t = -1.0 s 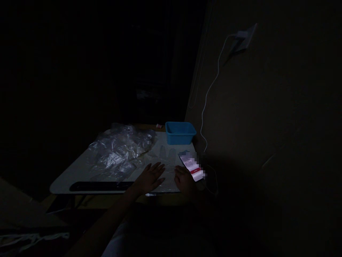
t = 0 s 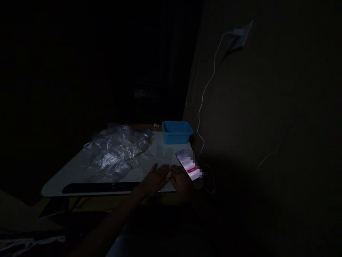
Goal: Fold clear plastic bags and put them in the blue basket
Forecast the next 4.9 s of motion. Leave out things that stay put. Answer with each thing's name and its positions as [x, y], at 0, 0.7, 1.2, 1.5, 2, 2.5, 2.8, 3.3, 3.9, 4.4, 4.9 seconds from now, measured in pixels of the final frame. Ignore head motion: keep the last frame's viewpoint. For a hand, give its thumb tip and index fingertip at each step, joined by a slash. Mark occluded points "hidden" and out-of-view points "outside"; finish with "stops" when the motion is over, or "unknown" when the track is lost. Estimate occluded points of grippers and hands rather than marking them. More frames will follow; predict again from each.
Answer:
right hand: [172, 176]/[168, 171] [173, 175]/[169, 169] [175, 175]/[171, 160] [174, 175]/[173, 160] [173, 174]/[172, 160] [172, 174]/[171, 162] [172, 174]/[171, 164] [172, 174]/[171, 164] [173, 174]/[171, 163] [175, 175]/[172, 164] [178, 177]/[172, 168]

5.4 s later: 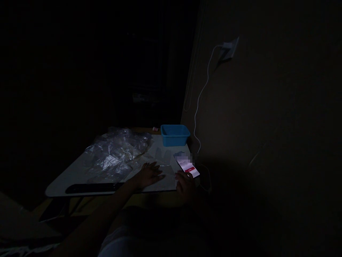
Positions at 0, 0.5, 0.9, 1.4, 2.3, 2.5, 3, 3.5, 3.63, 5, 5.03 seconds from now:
left hand: [163, 177]/[164, 173] [162, 177]/[163, 172] [162, 176]/[163, 170] [161, 175]/[162, 169] [160, 168]/[163, 166] stops
right hand: [180, 183]/[174, 176] [180, 186]/[175, 183] [180, 185]/[174, 182] [173, 183]/[166, 176] [175, 176]/[169, 166] [174, 176]/[168, 166] [174, 173]/[169, 161] [172, 171]/[167, 158] [173, 172]/[167, 160] [170, 185]/[171, 175] [171, 185]/[171, 175]

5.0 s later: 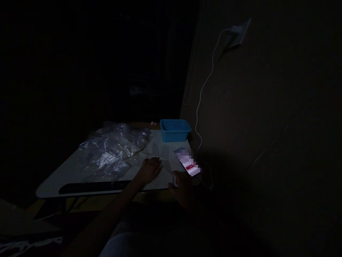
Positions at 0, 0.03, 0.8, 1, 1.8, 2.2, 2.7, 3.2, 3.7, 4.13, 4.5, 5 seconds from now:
left hand: [161, 167]/[162, 162] [161, 167]/[162, 162] [161, 167]/[162, 162] [160, 166]/[161, 161] [160, 165]/[161, 160] [161, 165]/[162, 160] [160, 165]/[162, 160] [161, 165]/[161, 160] [150, 158]/[153, 153] [146, 165]/[146, 163] [147, 157]/[146, 152] [137, 160]/[140, 157]
right hand: [171, 183]/[172, 172] [172, 183]/[172, 173] [177, 186]/[172, 174] [179, 184]/[175, 173] [178, 175]/[169, 174] [178, 183]/[172, 183] [181, 188]/[177, 190] [168, 168]/[162, 161] [161, 170]/[161, 160] [163, 171]/[164, 161] stops

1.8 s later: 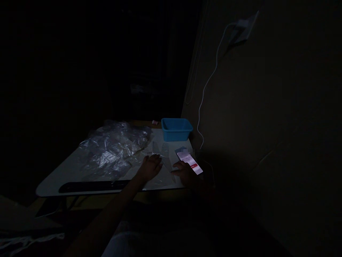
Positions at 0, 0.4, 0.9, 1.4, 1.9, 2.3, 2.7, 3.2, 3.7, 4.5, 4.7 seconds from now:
left hand: [161, 164]/[163, 159] [162, 164]/[163, 159] [162, 165]/[163, 159] [162, 164]/[163, 160] [151, 157]/[154, 152] [147, 164]/[147, 162] [149, 156]/[147, 151] [138, 159]/[141, 157] [134, 153]/[143, 152] [149, 160]/[148, 162] [150, 160]/[147, 161]
right hand: [179, 175]/[170, 174] [180, 183]/[173, 183] [182, 188]/[178, 190] [169, 168]/[163, 160] [162, 170]/[163, 160] [164, 171]/[165, 161] stops

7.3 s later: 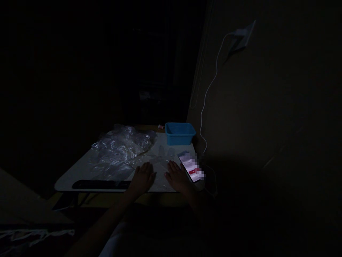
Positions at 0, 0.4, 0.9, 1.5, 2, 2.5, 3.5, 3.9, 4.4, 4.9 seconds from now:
left hand: [154, 173]/[153, 166] [158, 172]/[158, 165] [161, 172]/[160, 165] [160, 173]/[161, 166] [166, 173]/[168, 169] [169, 170]/[170, 168] [151, 168]/[153, 165] [151, 169]/[152, 167] [148, 170]/[150, 165] [148, 163]/[150, 161]

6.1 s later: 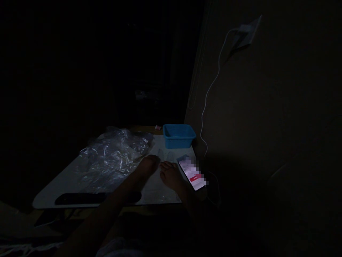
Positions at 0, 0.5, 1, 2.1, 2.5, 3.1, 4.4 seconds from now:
clear plastic glove-shaped bag: [158, 176] [158, 176] [158, 176] [159, 181] [159, 182] [158, 179] [154, 186]
left hand: [159, 162]/[159, 164] [156, 157]/[157, 158] [151, 163]/[156, 159] [146, 203]/[152, 197] [145, 197]/[151, 193] [145, 197]/[147, 189] [139, 190]/[141, 188]
right hand: [161, 172]/[158, 166] [161, 173]/[158, 167] [162, 173]/[159, 162] [178, 203]/[171, 185] [174, 201]/[170, 199] [174, 191]/[171, 191] [168, 184]/[168, 183]

